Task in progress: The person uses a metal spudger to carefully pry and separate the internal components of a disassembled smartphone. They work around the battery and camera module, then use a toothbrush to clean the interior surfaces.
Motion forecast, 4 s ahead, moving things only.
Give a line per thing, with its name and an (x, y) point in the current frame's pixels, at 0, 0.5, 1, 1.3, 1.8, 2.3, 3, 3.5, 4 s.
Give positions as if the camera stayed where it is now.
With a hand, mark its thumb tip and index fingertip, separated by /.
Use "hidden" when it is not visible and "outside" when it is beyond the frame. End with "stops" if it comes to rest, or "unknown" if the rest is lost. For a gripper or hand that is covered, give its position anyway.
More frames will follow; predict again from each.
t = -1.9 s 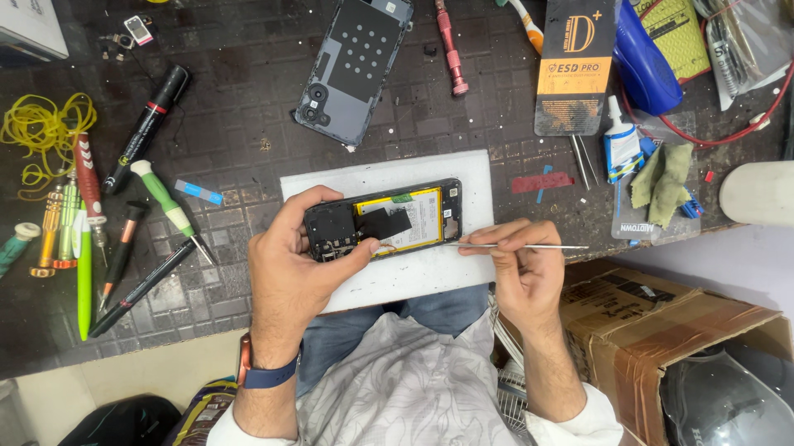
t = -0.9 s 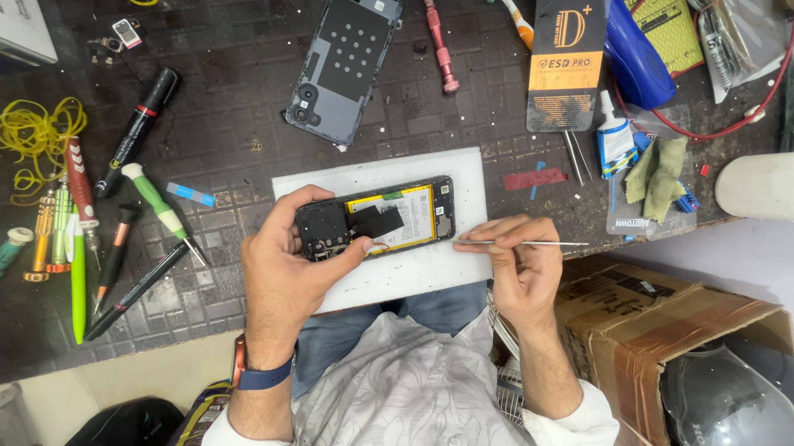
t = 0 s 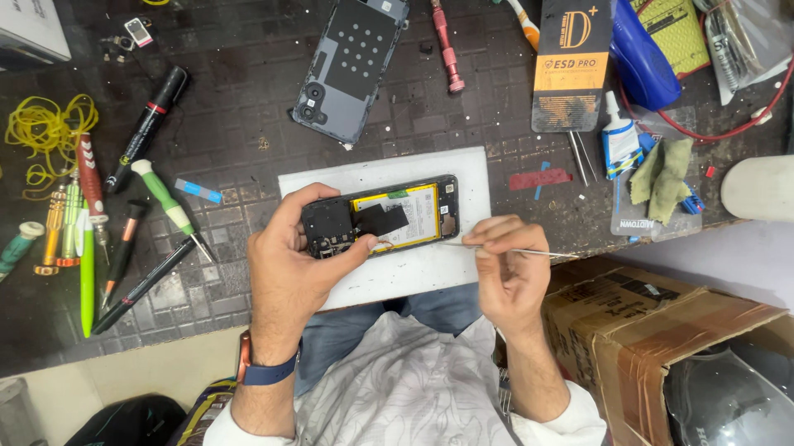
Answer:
opened smartphone with exposed battery: (381, 217) (384, 217) (382, 218) (385, 217) (389, 223) (412, 235) (400, 226) (380, 213) (389, 224)
metal tweezers (pry tool): (511, 250) (510, 257) (476, 259) (471, 264) (543, 245) (542, 239) (537, 232) (537, 229) (553, 207)
left hand: (372, 237)/(339, 192) (373, 238)/(339, 192) (374, 238)/(341, 192) (374, 239)/(339, 191) (380, 242)/(335, 201) (395, 254)/(372, 221) (386, 232)/(370, 219) (371, 220)/(362, 209) (390, 241)/(369, 226)
right hand: (476, 244)/(490, 245) (469, 249)/(482, 253) (452, 254)/(463, 258) (453, 256)/(461, 259) (518, 247)/(533, 239) (517, 236)/(527, 230) (510, 226)/(517, 223) (518, 223)/(512, 220) (533, 221)/(515, 208)

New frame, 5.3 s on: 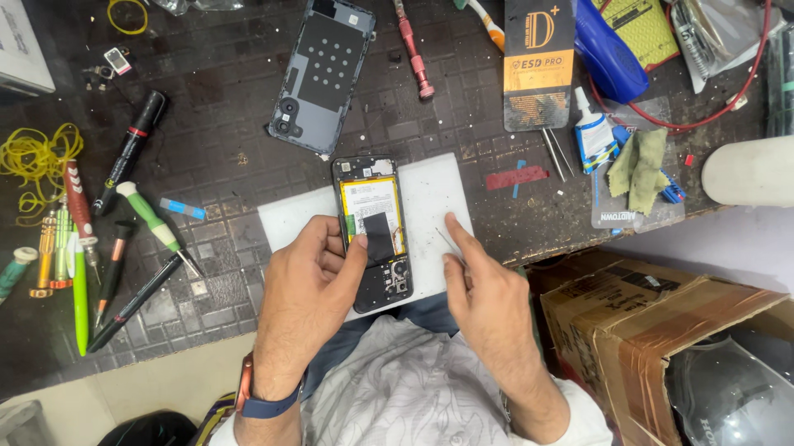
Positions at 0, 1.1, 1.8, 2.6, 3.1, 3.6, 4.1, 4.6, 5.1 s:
metal tweezers (pry tool): (457, 250) (480, 354) (470, 346) (442, 352) (434, 338) (434, 357) (440, 354) (437, 338) (442, 356)
right hand: (449, 259)/(452, 217) (458, 335)/(465, 336) (443, 329)/(461, 328) (427, 330)/(432, 337) (419, 317)/(424, 329) (422, 334)/(429, 346) (423, 323)/(432, 345) (422, 310)/(430, 330) (422, 316)/(433, 338)

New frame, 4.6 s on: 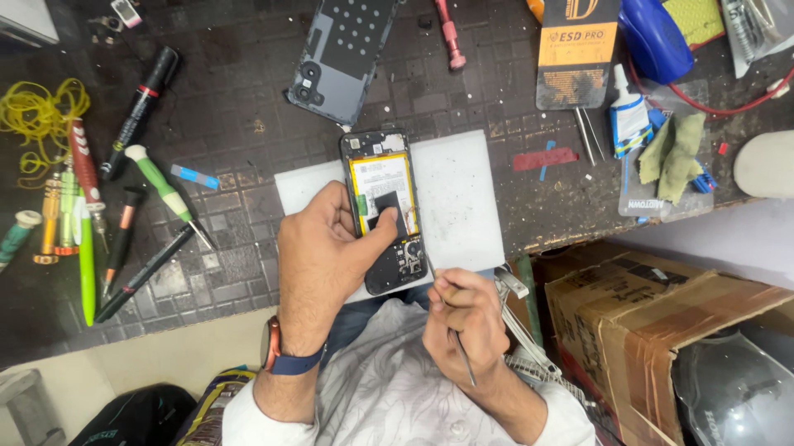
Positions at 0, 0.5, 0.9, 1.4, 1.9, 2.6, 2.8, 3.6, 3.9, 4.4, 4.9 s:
metal tweezers (pry tool): (452, 322) (456, 341) (452, 329) (446, 307) (444, 297) (444, 299) (446, 308) (444, 299) (447, 293) (448, 280) (446, 268)
right hand: (436, 292)/(445, 314) (436, 299)/(447, 322) (436, 292)/(446, 317) (430, 269)/(439, 293) (429, 268)/(439, 287) (425, 261)/(436, 283) (428, 270)/(437, 291) (427, 260)/(436, 282) (426, 253)/(436, 277) (430, 240)/(437, 259) (427, 230)/(436, 251)

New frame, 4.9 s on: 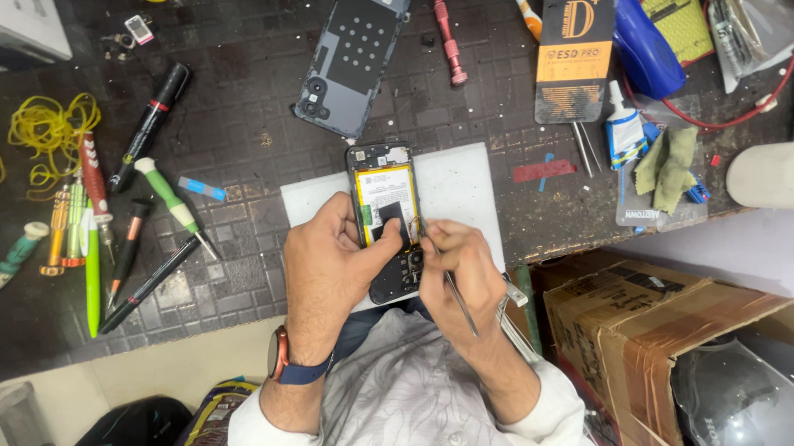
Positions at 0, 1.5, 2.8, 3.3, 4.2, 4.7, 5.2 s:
metal tweezers (pry tool): (448, 275) (492, 301) (462, 280) (450, 269) (459, 304) (457, 296) (455, 296)
right hand: (428, 239)/(438, 258) (453, 279)/(474, 271) (436, 253)/(454, 260) (434, 247)/(440, 250) (437, 273)/(448, 282) (435, 265)/(448, 279) (433, 262)/(448, 280)

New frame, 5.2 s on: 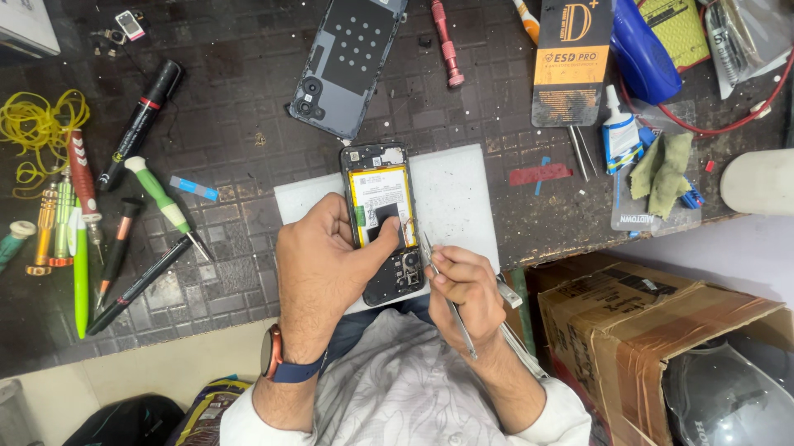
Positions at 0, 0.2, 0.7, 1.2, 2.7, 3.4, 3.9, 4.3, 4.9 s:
opened smartphone with exposed battery: (382, 224) (380, 225) (382, 224) (380, 224) (381, 222) (383, 274) (376, 269) stops
metal tweezers (pry tool): (450, 299) (448, 296) (449, 300) (443, 295) (439, 208) (485, 238) (470, 243) (464, 254) (476, 227)
left hand: (391, 221)/(364, 233) (391, 223)/(366, 232) (391, 221)/(365, 232) (389, 220)/(366, 227) (392, 221)/(359, 234) (382, 255)/(358, 273) (379, 232)/(358, 247) (379, 230)/(373, 229) (380, 233)/(374, 227)
right hand: (430, 263)/(444, 282) (427, 264)/(442, 283) (426, 263)/(443, 282) (424, 261)/(436, 281) (417, 186)/(432, 188) (450, 222)/(461, 215) (437, 227)/(450, 223) (431, 231)/(442, 229) (443, 219)/(451, 215)

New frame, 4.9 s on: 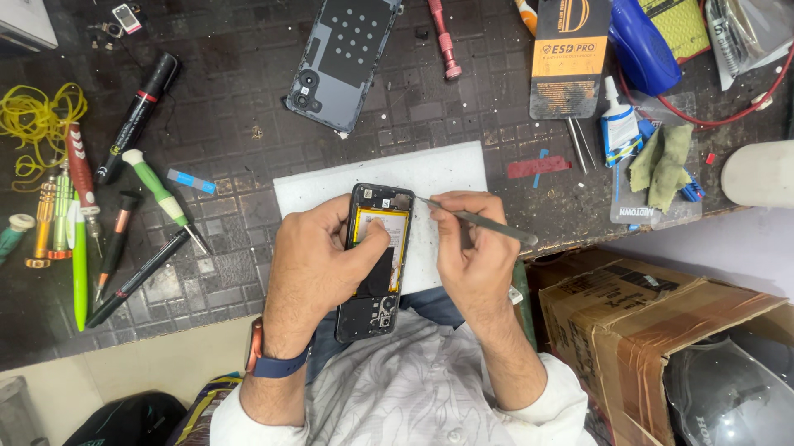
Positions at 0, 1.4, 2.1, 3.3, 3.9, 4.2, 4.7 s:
metal tweezers (pry tool): (476, 219) (476, 215) (476, 227) (464, 230) (462, 226) (494, 207) (440, 114)
right hand: (442, 211)/(451, 207) (439, 211)/(449, 209) (435, 220)/(445, 222) (432, 228)/(441, 230) (433, 223)/(443, 223) (456, 210)/(477, 181) (525, 131)/(539, 91)

